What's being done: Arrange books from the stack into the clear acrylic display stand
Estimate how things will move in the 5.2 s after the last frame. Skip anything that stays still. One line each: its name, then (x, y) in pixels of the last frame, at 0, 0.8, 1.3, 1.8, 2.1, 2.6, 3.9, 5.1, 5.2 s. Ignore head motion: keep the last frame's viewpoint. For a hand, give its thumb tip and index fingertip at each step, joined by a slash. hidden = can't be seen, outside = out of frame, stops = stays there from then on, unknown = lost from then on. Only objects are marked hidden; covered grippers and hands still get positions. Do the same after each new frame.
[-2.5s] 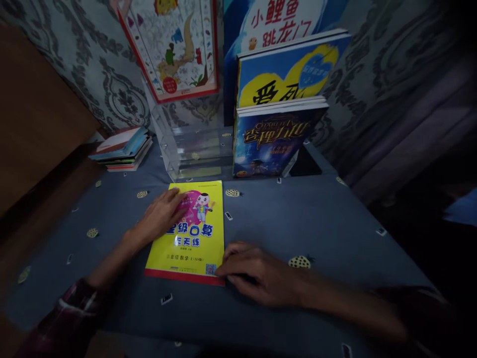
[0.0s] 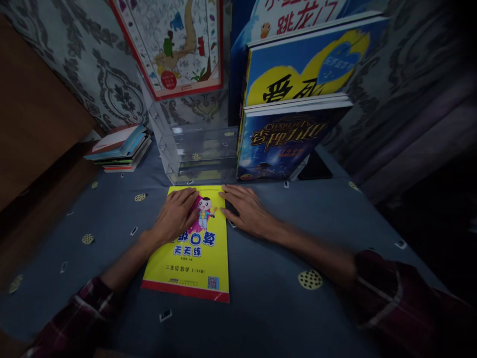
left hand: (198, 207)/(202, 193) (220, 207)/(228, 192) (218, 206)/(227, 193) (218, 206)/(228, 193) (218, 207)/(225, 195) (218, 208)/(226, 195) (225, 236)/(232, 218) (229, 239)/(234, 217) (228, 238)/(234, 217)
right hand: (219, 208)/(215, 196) (223, 208)/(219, 177) (227, 202)/(221, 176) (229, 206)/(218, 185) (230, 214)/(215, 198) (230, 252)/(214, 241) (222, 306)/(209, 307) (222, 301)/(213, 302) (222, 301)/(213, 302)

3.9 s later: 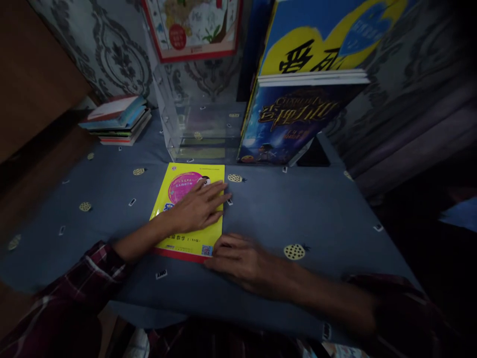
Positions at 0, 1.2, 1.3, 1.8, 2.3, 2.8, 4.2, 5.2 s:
left hand: (221, 211)/(230, 197) (226, 213)/(232, 195) (225, 213)/(232, 195) (195, 179)/(198, 175) (178, 172)/(180, 170) (200, 172)/(207, 167) (174, 175)/(180, 170) (178, 176)/(183, 172)
right hand: (216, 266)/(203, 268) (216, 263)/(207, 264) (216, 263)/(207, 264) (216, 265)/(205, 265) (216, 264)/(205, 266) (217, 263)/(209, 266) (176, 183)/(171, 172) (218, 184)/(211, 172)

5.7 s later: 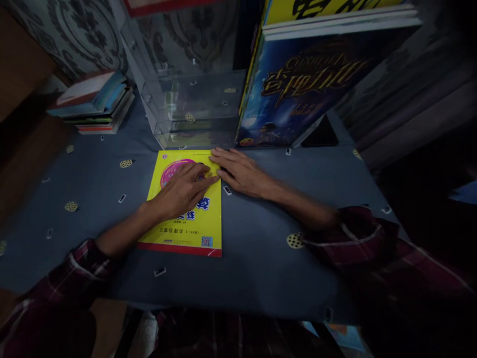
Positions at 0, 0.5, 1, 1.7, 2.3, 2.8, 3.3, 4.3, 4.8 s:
yellow math workbook: (185, 202) (185, 202) (185, 202) (185, 202) (185, 202) (185, 202) (178, 212) stops
left hand: (208, 186)/(219, 179) (209, 214)/(223, 211) (201, 254)/(221, 254) (165, 230)/(182, 222) (143, 230)/(154, 215) (160, 224)/(159, 204) (145, 221)/(154, 202) (216, 210)/(213, 202) (217, 209)/(215, 208)
right hand: (217, 171)/(204, 159) (212, 177)/(204, 159) (211, 178)/(204, 159) (211, 181)/(204, 172) (192, 269)/(174, 260) (210, 172)/(203, 162) (212, 188)/(207, 174) (238, 182)/(225, 186) (237, 187)/(228, 194)

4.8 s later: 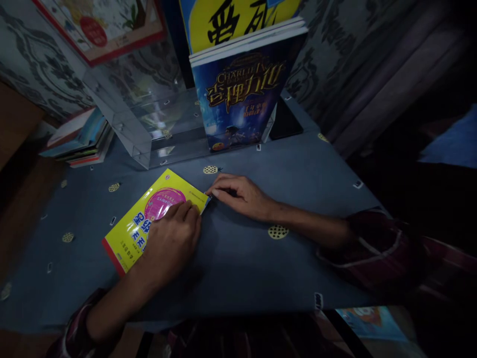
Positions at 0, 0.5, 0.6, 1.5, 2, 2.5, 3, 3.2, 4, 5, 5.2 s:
yellow math workbook: (157, 224) (157, 224) (156, 225) (155, 234) (165, 223) (166, 217) (167, 217) (170, 215) stops
left hand: (197, 215)/(197, 214) (195, 215)/(198, 215) (195, 215)/(197, 215) (172, 208)/(174, 198) (154, 211)/(154, 204) (157, 208)/(155, 202) (160, 208)/(156, 199) (161, 208)/(157, 199) (148, 189)/(152, 179) (146, 188)/(153, 177) (148, 188)/(156, 177)
right hand: (211, 191)/(206, 199) (209, 192)/(203, 200) (208, 193)/(203, 201) (208, 198)/(200, 195) (195, 166)/(191, 166) (193, 158)/(191, 159) (193, 181)/(188, 181) (195, 180)/(191, 173) (195, 178)/(194, 166) stops

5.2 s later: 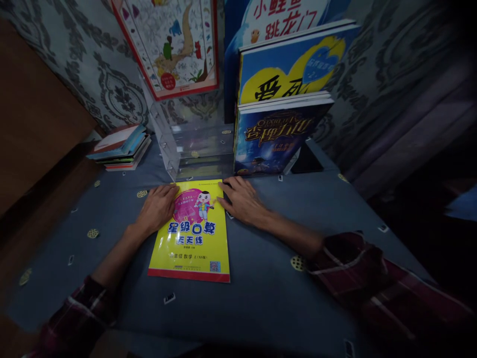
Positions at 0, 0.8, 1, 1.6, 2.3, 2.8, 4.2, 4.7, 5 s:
left hand: (173, 199)/(180, 190) (200, 195)/(207, 186) (205, 194)/(213, 186) (209, 198)/(225, 185) (209, 202)/(225, 195) (204, 227)/(227, 224) (207, 298)/(223, 285) (163, 296)/(182, 276) (153, 269)/(165, 262)
right hand: (217, 198)/(217, 188) (221, 196)/(215, 178) (225, 193)/(216, 171) (229, 191)/(220, 170) (227, 192)/(217, 175) (225, 194)/(216, 178) (217, 270)/(201, 246) (218, 277)/(200, 248) (218, 278)/(202, 248)

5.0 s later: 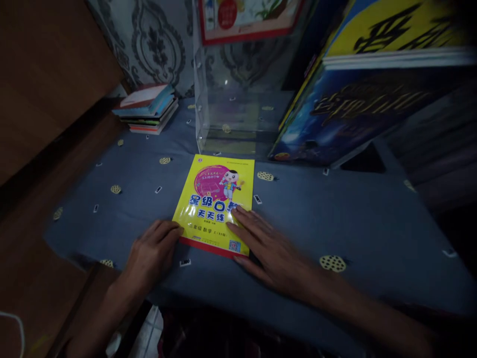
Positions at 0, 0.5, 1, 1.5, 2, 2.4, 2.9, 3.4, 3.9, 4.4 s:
left hand: (174, 233)/(185, 230) (195, 192)/(195, 186) (199, 172)/(199, 176) (200, 171)/(197, 176) (200, 172)/(199, 176) (199, 172)/(199, 175) (199, 172)/(200, 172) (199, 172)/(199, 174) (197, 173)/(199, 171) (199, 172)/(202, 169)
right hand: (236, 256)/(224, 225) (233, 229)/(227, 198) (233, 192)/(237, 170) (233, 193)/(237, 169) (232, 193)/(238, 170) (232, 193)/(237, 170) (233, 192)/(238, 169) (233, 192)/(238, 171) (235, 226)/(235, 189) (237, 233)/(236, 193)

